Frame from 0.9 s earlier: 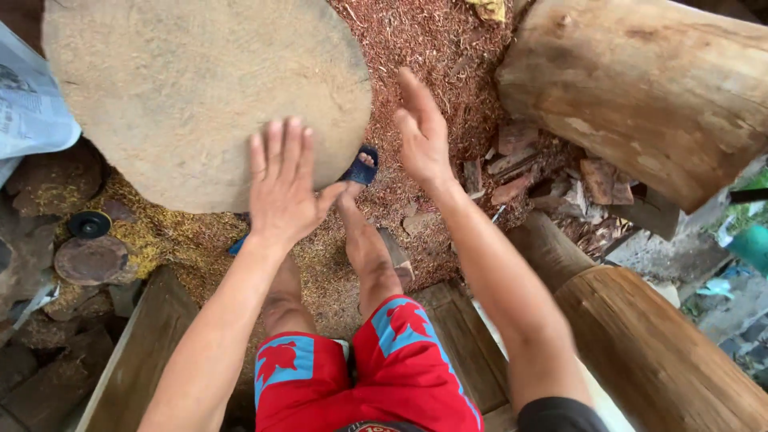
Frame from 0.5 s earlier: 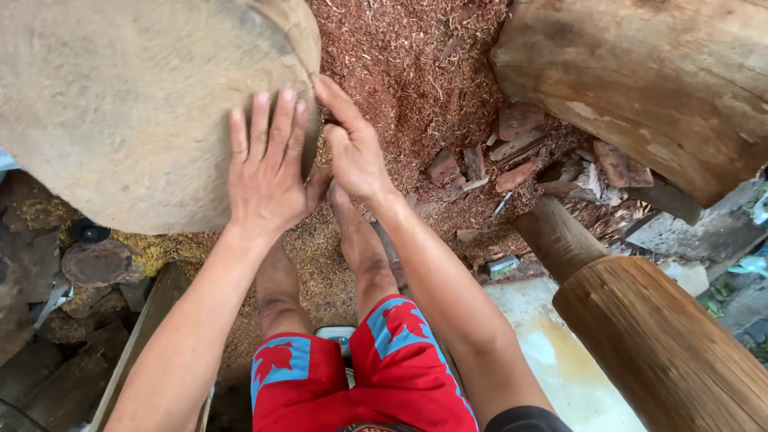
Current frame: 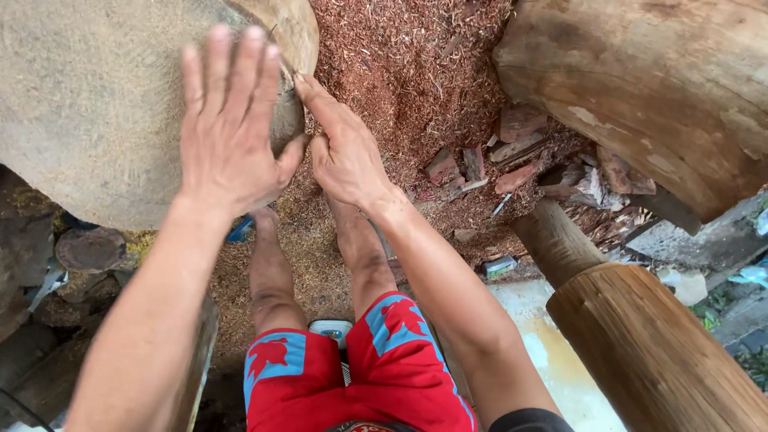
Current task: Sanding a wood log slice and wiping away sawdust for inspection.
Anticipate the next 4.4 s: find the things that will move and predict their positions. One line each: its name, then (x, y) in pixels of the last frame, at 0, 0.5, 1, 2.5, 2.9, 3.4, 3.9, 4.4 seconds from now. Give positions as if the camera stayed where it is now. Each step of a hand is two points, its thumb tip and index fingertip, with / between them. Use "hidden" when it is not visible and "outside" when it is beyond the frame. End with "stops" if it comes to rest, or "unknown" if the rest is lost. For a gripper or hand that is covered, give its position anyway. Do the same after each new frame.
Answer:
large round wood log slice: (132, 96) (125, 92) (125, 96) (128, 101) (123, 94) (124, 104) (122, 104) (116, 108)
left hand: (301, 142)/(266, 51) (316, 158)/(284, 76) (307, 181)/(285, 102) (317, 153)/(282, 72) (292, 166)/(208, 82) (321, 165)/(279, 75) (306, 201)/(244, 138) (321, 175)/(268, 96)

